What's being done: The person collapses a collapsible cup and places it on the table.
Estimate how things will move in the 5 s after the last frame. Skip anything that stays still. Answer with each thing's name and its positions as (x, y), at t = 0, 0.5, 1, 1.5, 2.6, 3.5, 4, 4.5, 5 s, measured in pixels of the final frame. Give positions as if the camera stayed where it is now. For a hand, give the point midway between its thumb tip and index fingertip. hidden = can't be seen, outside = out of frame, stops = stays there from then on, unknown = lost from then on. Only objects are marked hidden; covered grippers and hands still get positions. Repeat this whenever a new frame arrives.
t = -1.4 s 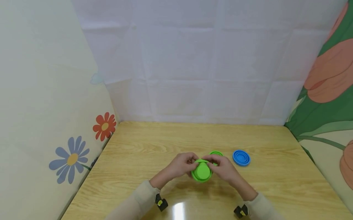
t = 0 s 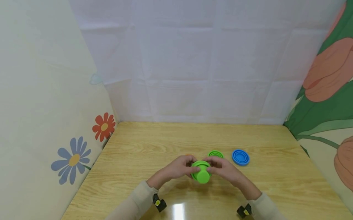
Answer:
green collapsible cup: (201, 172) (202, 172) (202, 172) (201, 170) (200, 165) (202, 163) (202, 165) (202, 160) (201, 160)
left hand: (189, 167) (188, 168) (188, 167) (188, 165) (187, 161) (187, 157) (188, 160) (186, 154) (185, 153)
right hand: (192, 163) (192, 164) (192, 164) (192, 163) (192, 159) (194, 154) stops

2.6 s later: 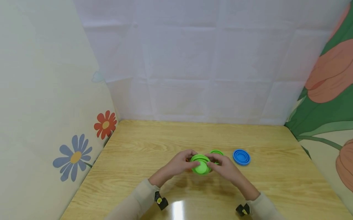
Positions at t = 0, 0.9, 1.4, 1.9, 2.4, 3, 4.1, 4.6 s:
left hand: (188, 160) (188, 156) (189, 159) (187, 154) (186, 152) (188, 153) (186, 158) (185, 159)

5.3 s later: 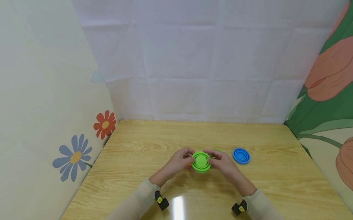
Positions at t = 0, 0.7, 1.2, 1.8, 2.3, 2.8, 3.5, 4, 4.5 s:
green collapsible cup: (201, 162) (202, 160) (202, 158) (202, 147) (204, 145) (206, 146) (205, 145) (203, 139) (203, 138)
left hand: (184, 156) (185, 153) (185, 152) (185, 145) (186, 148) (188, 149) (185, 140) (186, 135) (186, 134)
right hand: (193, 154) (194, 152) (195, 150) (198, 143) (198, 139) (198, 140) (197, 140) (196, 135) (195, 134)

